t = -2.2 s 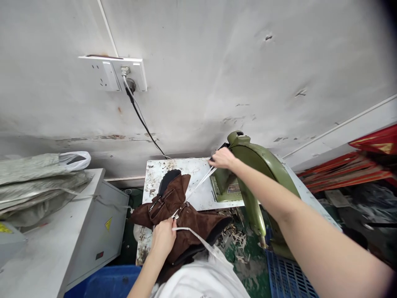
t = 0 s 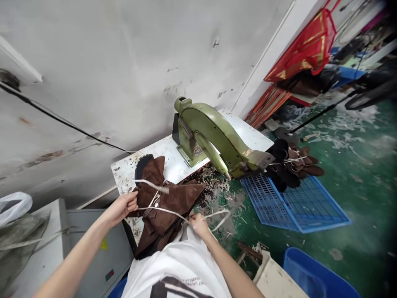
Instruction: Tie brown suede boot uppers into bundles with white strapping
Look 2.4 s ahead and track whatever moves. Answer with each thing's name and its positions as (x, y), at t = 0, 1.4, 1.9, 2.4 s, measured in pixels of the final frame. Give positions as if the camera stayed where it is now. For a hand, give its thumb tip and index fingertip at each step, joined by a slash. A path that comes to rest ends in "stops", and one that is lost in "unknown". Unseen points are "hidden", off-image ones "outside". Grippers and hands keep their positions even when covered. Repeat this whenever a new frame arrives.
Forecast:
bundle of brown suede boot uppers: (161, 204) (167, 195) (161, 200) (153, 207)
white strapping: (163, 209) (161, 196) (154, 200) (142, 206)
left hand: (143, 196)/(139, 206) (159, 163)/(157, 165) unknown

